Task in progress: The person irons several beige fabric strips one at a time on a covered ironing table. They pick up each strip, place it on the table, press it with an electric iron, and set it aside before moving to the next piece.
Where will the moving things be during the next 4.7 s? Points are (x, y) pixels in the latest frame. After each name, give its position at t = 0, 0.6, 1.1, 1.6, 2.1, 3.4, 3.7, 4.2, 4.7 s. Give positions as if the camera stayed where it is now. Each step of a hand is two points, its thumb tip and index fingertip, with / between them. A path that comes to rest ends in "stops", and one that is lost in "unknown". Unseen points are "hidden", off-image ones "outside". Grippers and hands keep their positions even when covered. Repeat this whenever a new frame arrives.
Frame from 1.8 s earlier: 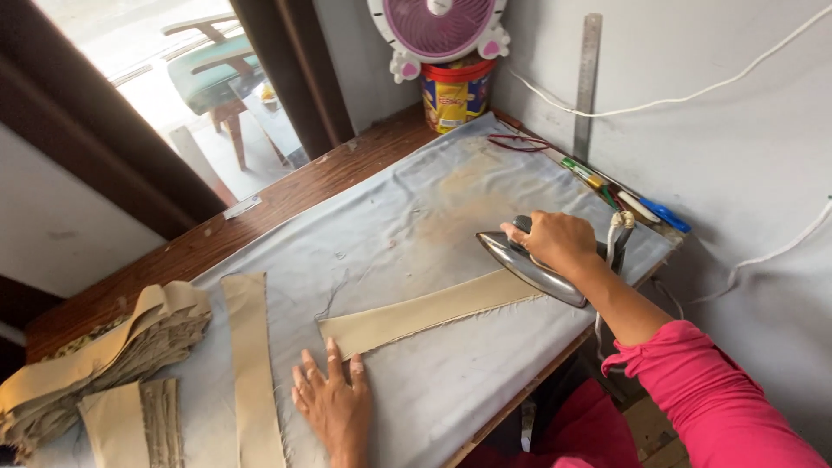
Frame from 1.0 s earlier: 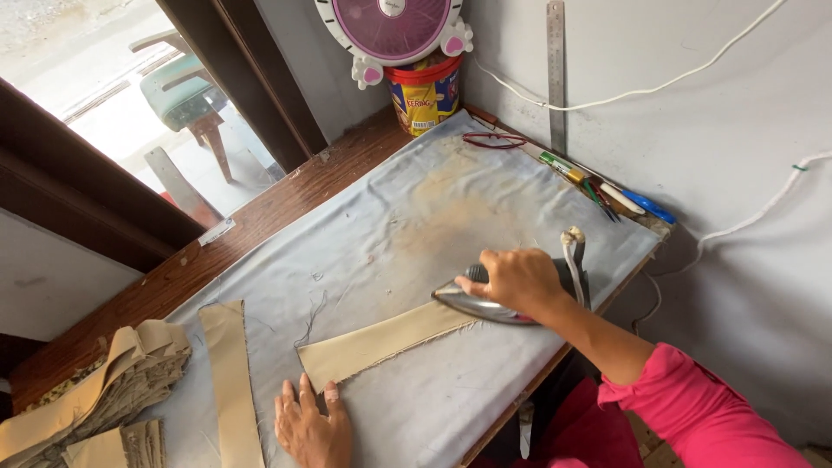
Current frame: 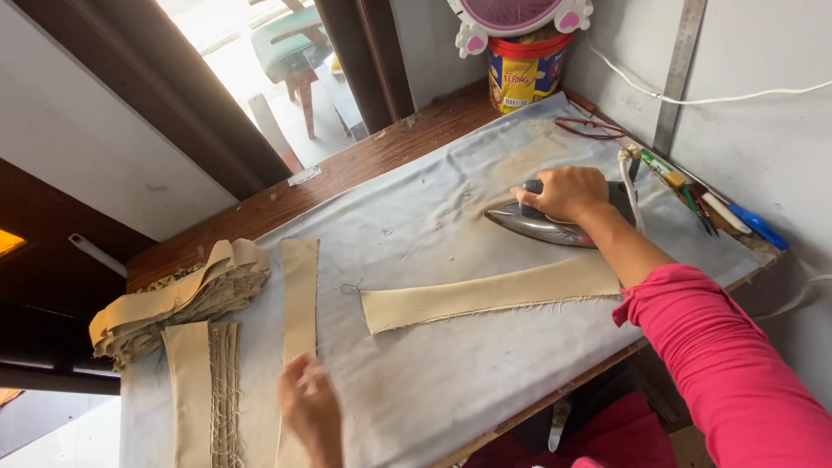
beige fabric strip: (491, 292) (479, 306) (155, 464) (166, 466) outside (199, 423) (175, 452) (201, 409) (201, 409)
beige fabric strip: (299, 335) (299, 335) (299, 335) (299, 335) (299, 335) (299, 335) (299, 335) (330, 354) (415, 346)
left hand: (314, 366)/(304, 358) (421, 304)/(413, 312) outside outside (223, 374)/(224, 377) (213, 372)/(211, 372) (193, 392)/(167, 388) (326, 326)/(314, 314) (402, 349)/(393, 357)
right hand: (513, 192)/(544, 193) (511, 194)/(543, 196) (511, 194)/(553, 202) (510, 193)/(554, 203) (512, 193)/(553, 203) (512, 193)/(554, 202) (512, 192)/(552, 199) (509, 195)/(542, 193) (513, 197)/(543, 173)

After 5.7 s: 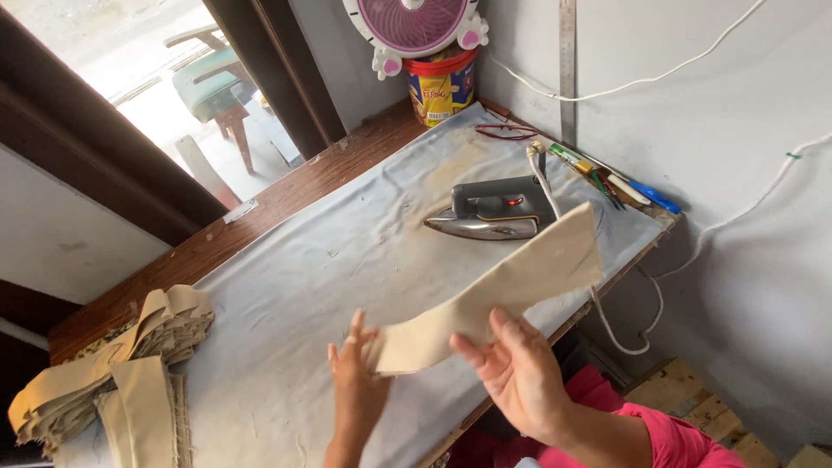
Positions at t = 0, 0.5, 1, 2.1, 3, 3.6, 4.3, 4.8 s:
electric iron: (494, 212) (494, 212) (467, 227) (385, 326) (337, 339) (412, 347) (448, 328) (457, 309)
beige fabric strip: (481, 306) (416, 327) (389, 344) stops
left hand: (391, 367)/(359, 317) (330, 364)/(312, 346) (288, 384)/(285, 367) (253, 406)/(248, 391) (233, 429)/(223, 416) (316, 381)/(301, 360) stops
right hand: (504, 320)/(492, 321) (501, 280)/(492, 279) (429, 215)/(469, 206) (346, 322)/(371, 307) (296, 344)/(325, 322) (377, 342)/(410, 324) (404, 326)/(441, 313) (414, 306)/(441, 289)

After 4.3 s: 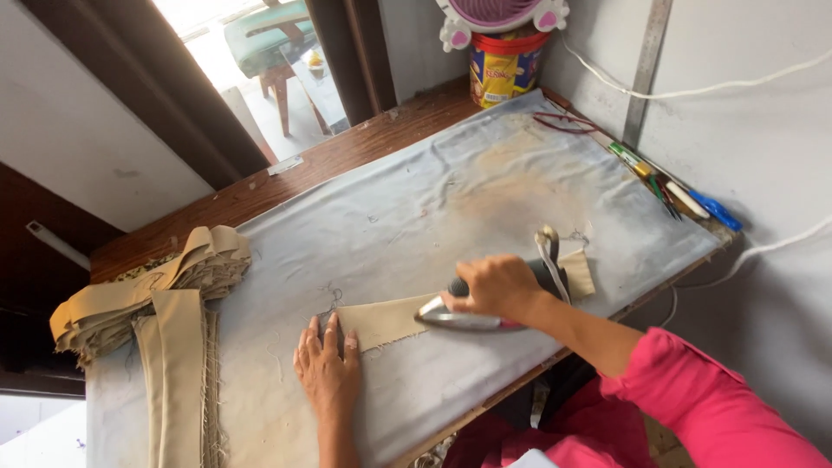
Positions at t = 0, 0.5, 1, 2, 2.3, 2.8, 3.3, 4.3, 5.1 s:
electric iron: (491, 303) (498, 287) (536, 308) (547, 269) (503, 296) (452, 313) (405, 312) (368, 307) (444, 326)
left hand: (350, 336)/(334, 317) (352, 338)/(334, 318) (352, 335)/(333, 317) (349, 338)/(328, 321) (348, 339)/(327, 322) (341, 342)/(319, 324) (280, 362)/(269, 352) (266, 383)/(251, 373) (345, 339)/(333, 315)
right hand: (443, 296)/(481, 289) (453, 279)/(481, 267) (492, 306)/(522, 295) (505, 243)/(539, 245) (452, 286)/(492, 281) (406, 305)/(444, 297) (357, 306)/(390, 297) (318, 304)/(351, 292) (396, 327)/(431, 310)

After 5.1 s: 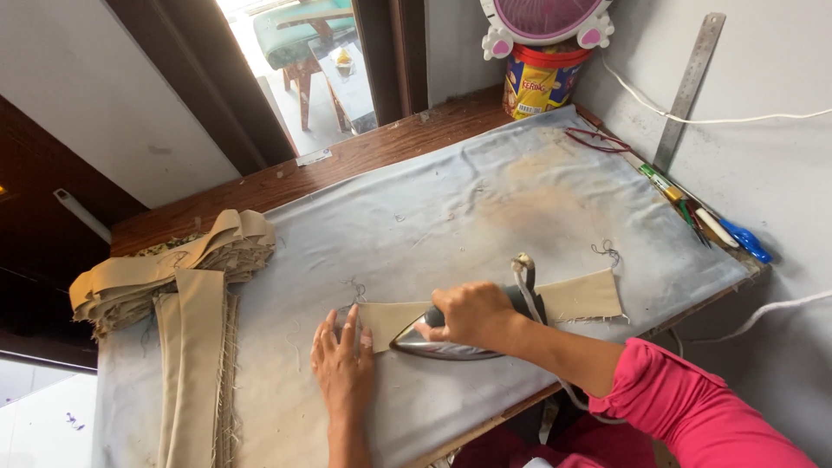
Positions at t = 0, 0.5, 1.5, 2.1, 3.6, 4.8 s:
electric iron: (468, 330) (512, 324) (604, 283) (602, 300) (422, 316) (491, 321)
left hand: (365, 334)/(354, 309) (369, 335)/(361, 313) (372, 334)/(354, 311) (371, 336)/(352, 313) (302, 355)/(293, 339) (361, 334)/(341, 312)
right hand: (419, 326)/(456, 313) (467, 315)/(502, 305) (562, 252)/(597, 257) (557, 274)/(598, 279) (372, 310)/(406, 300) (447, 311)/(478, 302)

